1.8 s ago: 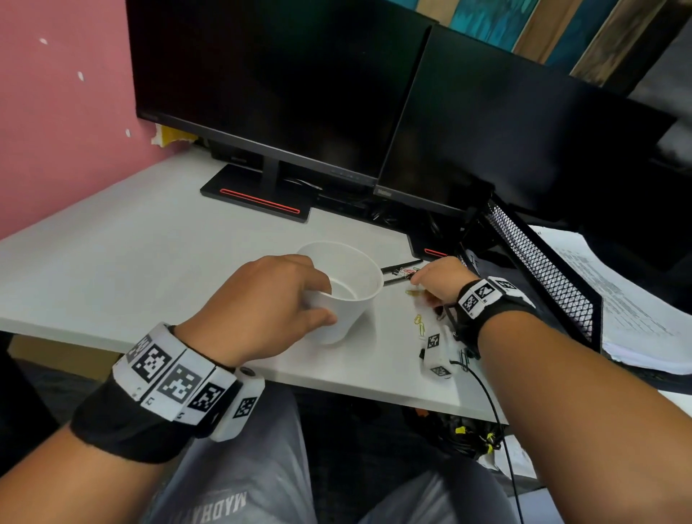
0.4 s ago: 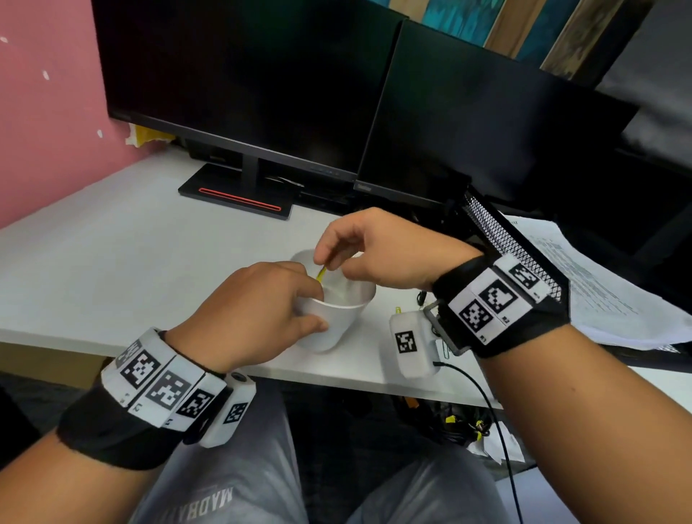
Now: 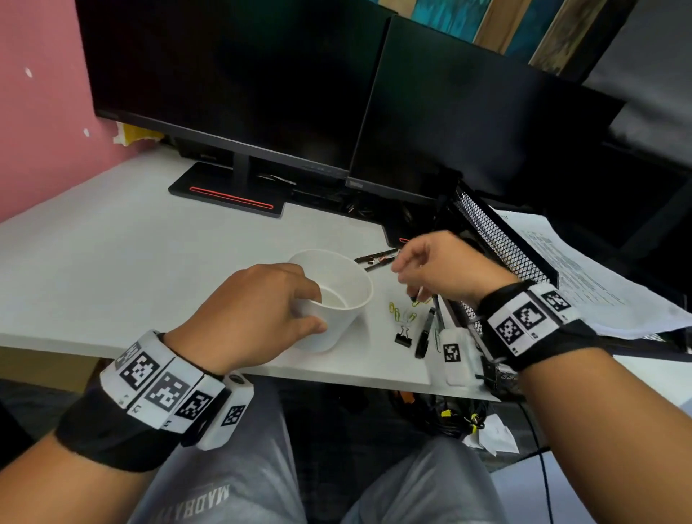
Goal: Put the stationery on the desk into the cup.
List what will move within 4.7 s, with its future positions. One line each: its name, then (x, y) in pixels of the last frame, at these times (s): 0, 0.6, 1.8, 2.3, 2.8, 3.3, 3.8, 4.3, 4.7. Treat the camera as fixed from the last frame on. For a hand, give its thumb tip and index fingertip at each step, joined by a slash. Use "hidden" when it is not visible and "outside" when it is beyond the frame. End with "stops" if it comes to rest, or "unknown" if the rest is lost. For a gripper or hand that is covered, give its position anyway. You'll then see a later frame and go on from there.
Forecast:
white plastic cup: (332, 299) (329, 298) (310, 278) (317, 287) (338, 307) (328, 299) (324, 293) stops
black binder clip: (403, 338) (388, 321) hidden hidden hidden hidden hidden hidden hidden
small black binder clip: hidden (402, 260) (395, 251) (378, 229) (334, 286) hidden hidden hidden hidden
left hand: (327, 319)/(323, 298) (325, 318)/(321, 296) (306, 300)/(302, 281) (313, 308)/(308, 288) (333, 326)/(328, 310) (325, 317)/(323, 297) (319, 312)/(317, 293) (320, 313)/(318, 294) (318, 309)/(314, 290)
right hand: (400, 276)/(395, 273) (390, 329)/(388, 324) (396, 261)/(395, 257) (381, 232)/(380, 233) (334, 272)/(329, 265) (391, 298)/(401, 297) (383, 303)/(381, 299) (388, 312)/(388, 306) (388, 296)/(382, 297)

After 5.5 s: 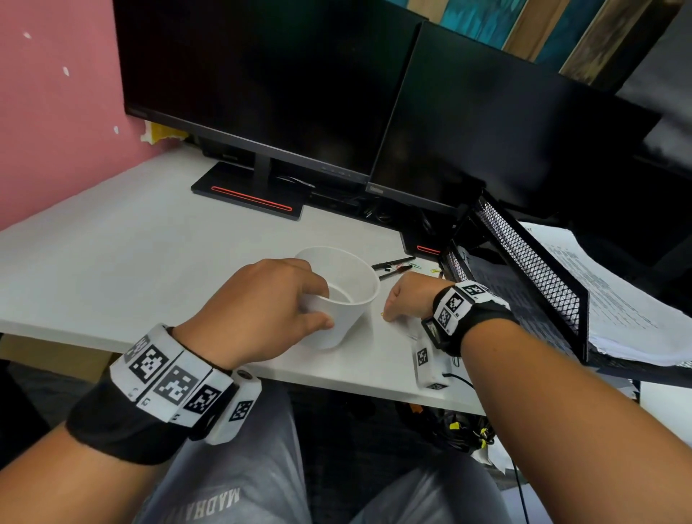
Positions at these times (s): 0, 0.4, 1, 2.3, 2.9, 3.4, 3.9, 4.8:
white plastic cup: (338, 295) (342, 297) (353, 306) (355, 307) (355, 308) (355, 307) (380, 322) (386, 320)
yellow paper clip: (386, 317) (390, 293) hidden hidden hidden hidden hidden hidden
left hand: (334, 315)/(331, 294) (337, 316)/(335, 296) (347, 326)/(344, 307) (348, 330)/(345, 314) (349, 330)/(344, 315) (349, 330)/(344, 314) (374, 347)/(372, 329) (376, 345)/(372, 333)
right hand: (384, 317)/(392, 313) (392, 294)/(397, 297) (402, 262)/(401, 259) (420, 332)/(426, 331) (419, 329)/(422, 328) (417, 345)/(426, 339) (420, 274)/(428, 275) (459, 346)/(448, 334)

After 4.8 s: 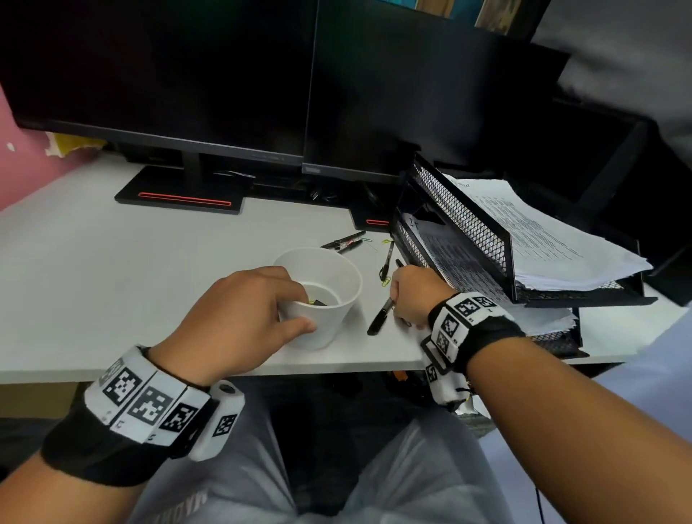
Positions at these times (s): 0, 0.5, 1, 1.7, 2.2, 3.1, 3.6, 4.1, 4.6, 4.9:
white plastic cup: (321, 296) (307, 282) (302, 275) (297, 275) (290, 273) (298, 283) (294, 279) (289, 273) (292, 276) (296, 281)
black-capped grey marker: (381, 317) (381, 317) (381, 317) (381, 317) (381, 317) (381, 317) (381, 317) (376, 283) (373, 264) (351, 198)
white marker with blue label: (399, 264) (399, 264) (399, 264) (399, 264) (399, 264) (399, 264) (392, 257) (386, 251) (384, 261) (375, 219)
black pen with clip cap: (387, 261) (387, 261) (387, 261) (360, 264) (362, 260) (365, 253) stops
yellow paper clip: (385, 278) (385, 278) (385, 278) (385, 278) (339, 278) (287, 238) hidden hidden hidden hidden
left hand: (315, 322)/(310, 311) (301, 308)/(297, 296) (297, 301)/(293, 287) (293, 300)/(290, 285) (286, 296)/(282, 281) (295, 302)/(290, 287) (291, 299)/(287, 283) (287, 293)/(281, 282) (288, 296)/(284, 281) (292, 301)/(290, 284)
right hand: (411, 308)/(401, 299) (400, 282)/(398, 289) (396, 272)/(394, 273) (366, 279)/(367, 271) (342, 278)/(356, 274) (308, 234)/(293, 235) (363, 289)/(374, 288) (394, 262)/(393, 270) (404, 280)/(404, 260) (381, 244)/(380, 246)

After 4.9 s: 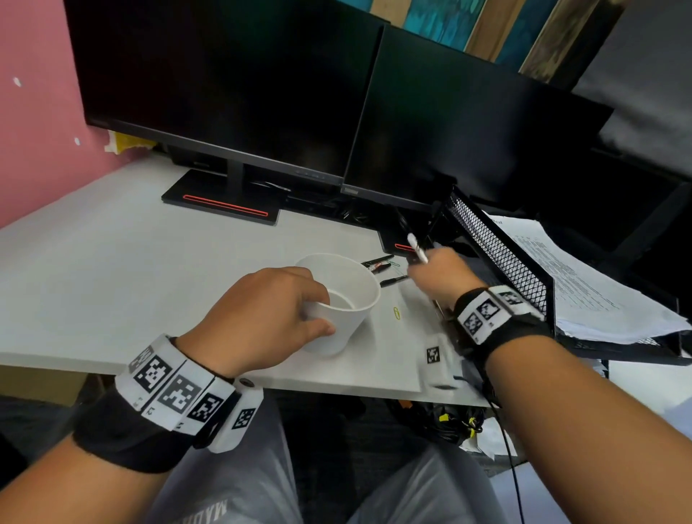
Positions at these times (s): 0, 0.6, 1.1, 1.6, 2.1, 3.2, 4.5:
white plastic cup: (339, 301) (354, 315) (342, 305) (336, 299) (330, 291) (340, 303) (317, 279)
black-capped grey marker: (407, 229) (372, 288) (326, 261) stops
white marker with blue label: (417, 248) (380, 292) (333, 272) stops
black pen with clip cap: (396, 280) (396, 280) (396, 280) (396, 280) (394, 280) (406, 218) (318, 249)
yellow paper clip: (397, 313) (397, 313) (395, 319) (386, 324) hidden hidden hidden
left hand: (335, 322)/(332, 304) (349, 337)/(345, 319) (337, 324)/(335, 309) (331, 318)/(332, 304) (327, 309)/(325, 296) (337, 323)/(338, 304) (315, 301)/(314, 288)
right hand: (415, 272)/(414, 274) (380, 246)/(361, 222) (397, 315)/(398, 306) (391, 325)/(394, 323) (406, 266)/(409, 262) (416, 189)/(415, 183) (403, 265)/(413, 266)

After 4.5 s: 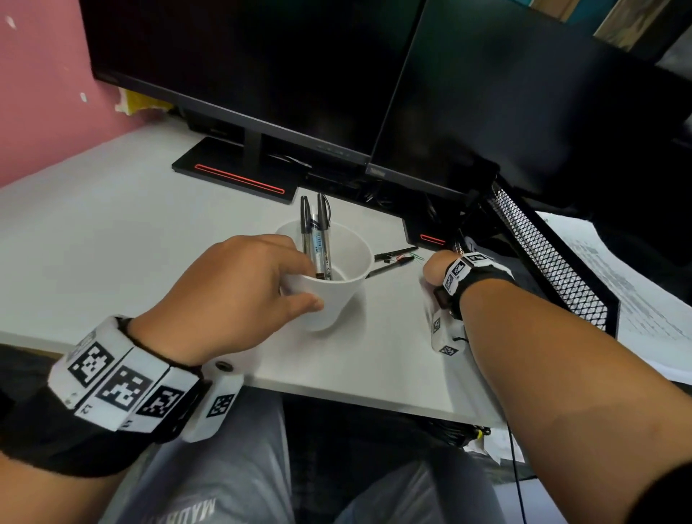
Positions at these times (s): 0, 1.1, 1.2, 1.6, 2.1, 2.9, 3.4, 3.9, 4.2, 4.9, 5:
white plastic cup: (329, 276) (354, 310) (353, 309) (343, 291) (328, 280) (332, 283) (333, 285) (344, 291) (334, 281) (320, 266) (324, 268)
small black binder clip: hidden hidden hidden hidden hidden hidden hidden hidden hidden (412, 226) (431, 231)
left hand: (324, 302)/(324, 286) (349, 332)/(344, 312) (348, 330)/(346, 309) (337, 317)/(336, 301) (323, 306)/(321, 294) (327, 306)/(324, 293) (329, 306)/(326, 292) (338, 312)/(337, 293) (330, 300)/(326, 285) (315, 286)/(316, 272) (319, 289)/(316, 277)
right hand: (427, 259)/(438, 261) (383, 263)/(368, 250) (387, 250)/(376, 235) (430, 255)/(424, 256) (423, 257)/(421, 254) (410, 273)/(402, 264) (422, 237)/(410, 226) (361, 215)/(351, 206) (407, 236)/(403, 239) (421, 235)/(417, 229) (436, 231)/(439, 224)

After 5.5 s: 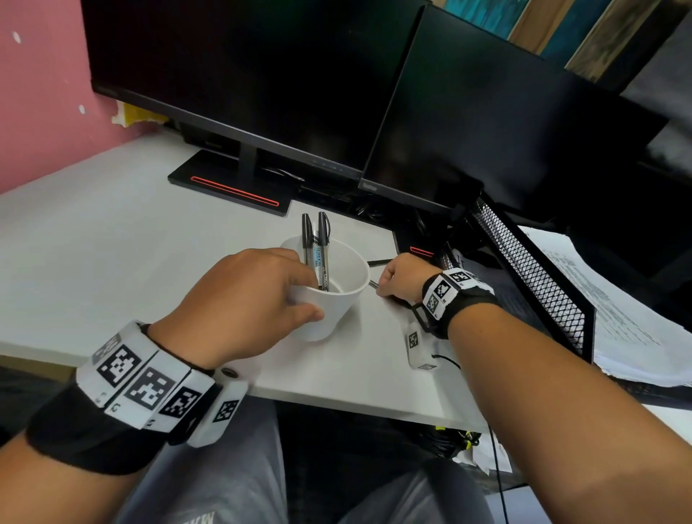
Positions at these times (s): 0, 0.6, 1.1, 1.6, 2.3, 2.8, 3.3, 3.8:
white plastic cup: (328, 287) (347, 309) (347, 311) (335, 281) (333, 282) (326, 290) (410, 317) (433, 322)
grey ballpoint pen with black cap: (381, 288) (372, 221) (296, 234) stops
slim black pen: (379, 263) (379, 263) (379, 263) (379, 263) (379, 263) (382, 255) (478, 218) (477, 302)
left hand: (324, 308)/(322, 290) (343, 327)/(337, 313) (345, 328)/(341, 312) (330, 299)/(326, 289) (326, 303)/(323, 293) (319, 314)/(319, 300) (403, 338)/(403, 318) (426, 341)/(420, 328)
right hand: (381, 292)/(387, 295) (378, 234)/(371, 228) (359, 244)/(356, 238) (406, 267)/(394, 266) (405, 255)/(401, 254) (387, 271)/(396, 276) (442, 226)/(436, 224) (517, 258)/(509, 238)

